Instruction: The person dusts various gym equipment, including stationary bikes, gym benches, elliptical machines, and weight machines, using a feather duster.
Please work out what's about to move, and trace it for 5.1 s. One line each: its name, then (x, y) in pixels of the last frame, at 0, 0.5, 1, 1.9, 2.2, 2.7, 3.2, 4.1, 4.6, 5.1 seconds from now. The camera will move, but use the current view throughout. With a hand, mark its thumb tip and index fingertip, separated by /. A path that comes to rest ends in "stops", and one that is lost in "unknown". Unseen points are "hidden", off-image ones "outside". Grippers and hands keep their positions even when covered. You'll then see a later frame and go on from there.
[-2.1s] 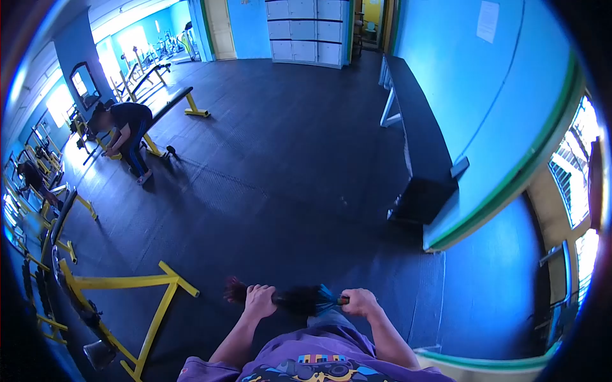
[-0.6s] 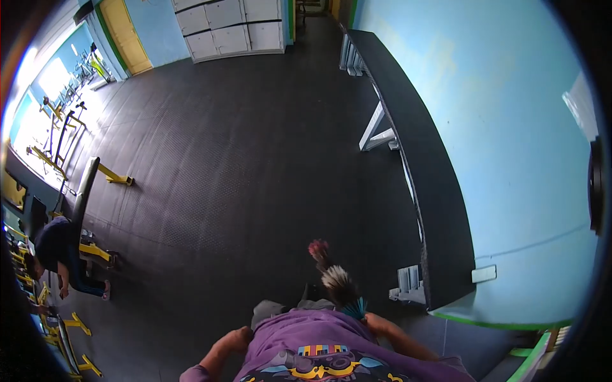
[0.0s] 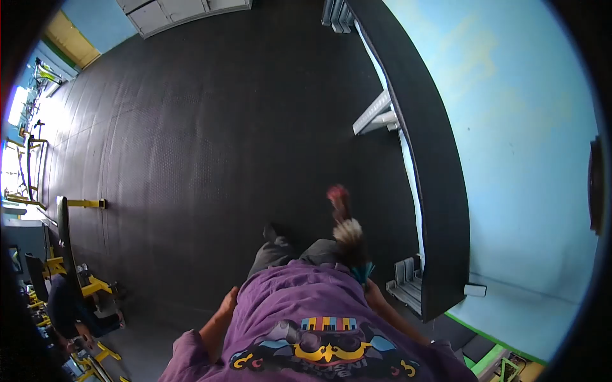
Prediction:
feather duster: (348, 233) (345, 107) (361, 59) outside outside outside outside (89, 24) (71, 41) (63, 52)
left hand: (239, 290)/(246, 292) (252, 170)/(253, 169) (256, 44)/(257, 51) outside outside outside outside (79, 31)/(80, 33) (63, 51)/(60, 55) (57, 59)/(56, 63)
right hand: (352, 289)/(353, 279) (363, 144)/(359, 144) (361, 68)/(359, 73) outside outside outside outside (101, 12)/(101, 12) (80, 29)/(80, 30) (70, 41)/(71, 42)

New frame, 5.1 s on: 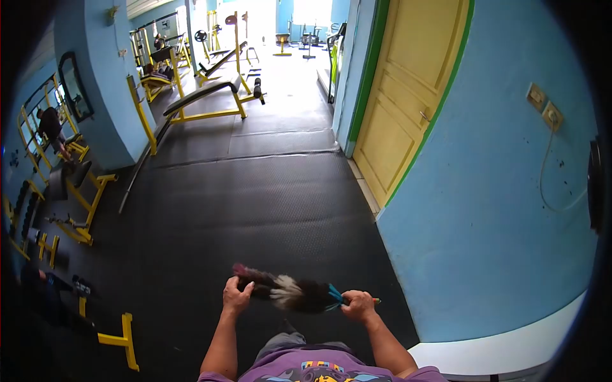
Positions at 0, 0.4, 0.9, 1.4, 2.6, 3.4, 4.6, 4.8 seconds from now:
feather duster: (291, 292) (290, 205) (285, 128) (292, 95) (292, 58) (293, 48) (291, 39) (290, 36)
left hand: (252, 284)/(243, 280) (264, 196)/(256, 193) (265, 129)/(259, 131) (278, 92)/(272, 94) (284, 56)/(282, 57) (285, 48)/(283, 48) (286, 39)/(284, 40) (285, 35)/(283, 36)
right hand: (341, 304)/(342, 298) (329, 220)/(330, 218) (314, 128)/(314, 127) (312, 99)/(314, 99) (304, 60)/(305, 60) (302, 48)/(303, 48) (298, 38)/(298, 38) (296, 37)/(297, 38)

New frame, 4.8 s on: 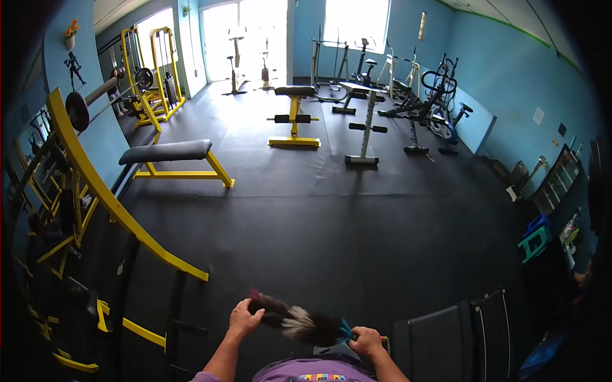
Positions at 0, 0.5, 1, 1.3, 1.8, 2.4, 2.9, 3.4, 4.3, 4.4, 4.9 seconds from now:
feather duster: (301, 323) (284, 184) (256, 131) (250, 110) (241, 87) (234, 74) (235, 64) (241, 62) (243, 59) (242, 60) (242, 54)
left hand: (264, 311)/(253, 303) (259, 192)/(251, 191) (246, 131)/(237, 131) (247, 111)/(243, 111) (239, 87)/(236, 89) (231, 73)/(228, 72) (234, 66)/(232, 67) (236, 58)/(235, 58) (240, 55)/(239, 56) (240, 55)/(239, 56) (238, 50)/(238, 51)
right hand: (348, 341)/(352, 334) (313, 189)/(316, 187) (279, 138)/(281, 139) (267, 112)/(272, 115) (258, 84)/(260, 86) (246, 74)/(249, 76) (246, 62)/(247, 63) (247, 61)/(249, 61) (245, 59)/(247, 60) (245, 59)/(247, 60) (246, 53)/(247, 54)

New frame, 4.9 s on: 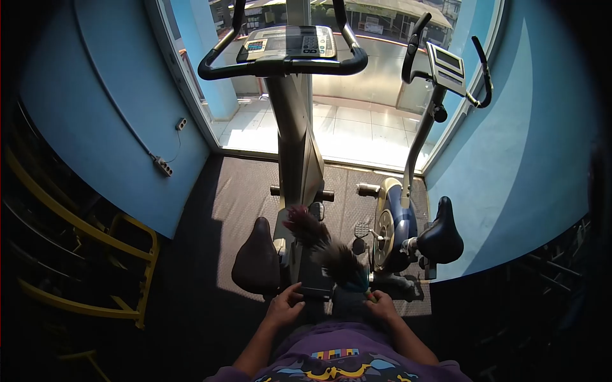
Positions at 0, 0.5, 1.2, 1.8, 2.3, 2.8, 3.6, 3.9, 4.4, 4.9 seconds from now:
feather duster: (331, 253) (343, 109) (345, 94) (293, 27) (281, 37) (316, 40) (323, 105) (317, 109) (321, 108) (328, 121)
left hand: (304, 302)/(300, 285) (321, 164)/(311, 148) (300, 143)/(289, 131) (306, 136)/(295, 120) (307, 139)/(297, 124) (294, 158)/(281, 145) (298, 163)/(286, 150) (301, 169)/(290, 157) (315, 167)/(307, 157) (326, 141)/(323, 130)
right hand: (363, 302)/(370, 299) (373, 148)/(374, 144) (386, 127)/(387, 122) (340, 57)/(338, 45) (323, 62)/(318, 49) (344, 82)/(343, 69) (341, 136)/(339, 134) (344, 132)/(342, 129) (354, 128)/(350, 126) (345, 143)/(344, 142)

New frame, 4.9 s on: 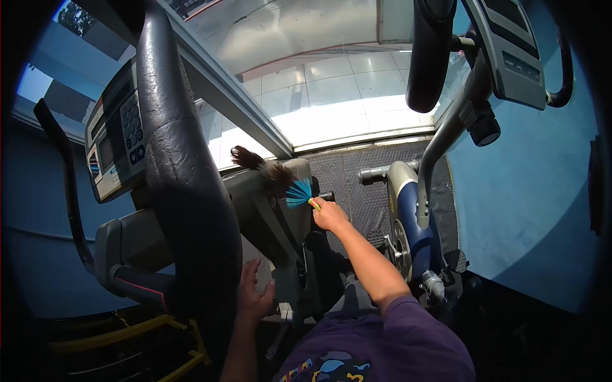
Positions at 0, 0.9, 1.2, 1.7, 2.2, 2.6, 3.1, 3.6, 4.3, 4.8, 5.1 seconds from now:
feather duster: (277, 176) (301, 175) (317, 158) (300, 152) (298, 171) (303, 175) (290, 195) (249, 230) (234, 288) (262, 302) (275, 305)
left hand: (274, 285)/(262, 261) (234, 201)/(232, 183) (236, 202)/(234, 182) (235, 205)/(233, 184) (234, 198)/(232, 182) (234, 201)/(230, 181) (235, 205)/(232, 182) (242, 228)/(241, 204) (213, 313)/(185, 285) (284, 320)/(266, 302) (287, 337)/(267, 322)
right hand: (315, 209)/(314, 201) (313, 214)/(316, 209) (326, 181)/(328, 179) (310, 159)/(311, 159) (315, 207)/(317, 201) (312, 209)/(317, 204) (283, 241)/(291, 238) (257, 292)/(258, 289) (300, 327)/(299, 318) (299, 310)/(302, 303) (317, 313)/(319, 305)

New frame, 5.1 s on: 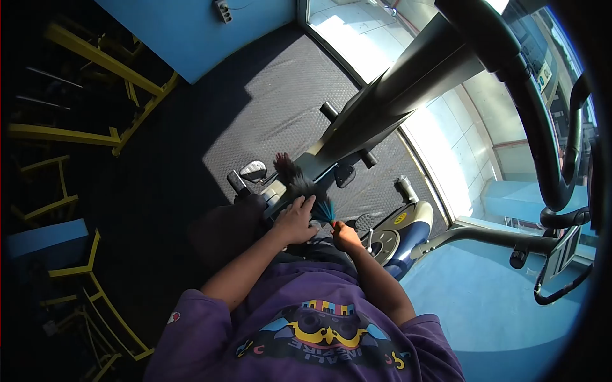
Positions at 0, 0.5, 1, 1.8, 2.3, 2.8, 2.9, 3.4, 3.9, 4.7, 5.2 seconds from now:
feather duster: (300, 183) (301, 213) (280, 238) (269, 241) (277, 243) (283, 226) (275, 240) (296, 221) (255, 255) (214, 230) (222, 194)
left hand: (317, 230)/(310, 196) (293, 238)/(296, 207) (239, 271)/(248, 258) (241, 285)/(258, 274) (250, 287)/(268, 273) (256, 287)/(266, 278) (255, 287)/(266, 277) (257, 285)/(266, 275) (257, 286)/(263, 279) (186, 272)/(196, 270) (174, 238)/(187, 249)
right hand: (332, 230)/(336, 225) (332, 248)/(335, 243) (287, 284)/(292, 284) (250, 284)/(254, 282) (245, 266)/(244, 264) (253, 249)/(252, 248) (255, 248)/(250, 250) (274, 232)/(273, 233) (236, 270)/(233, 271) (199, 264)/(206, 262) (186, 222)/(196, 220)

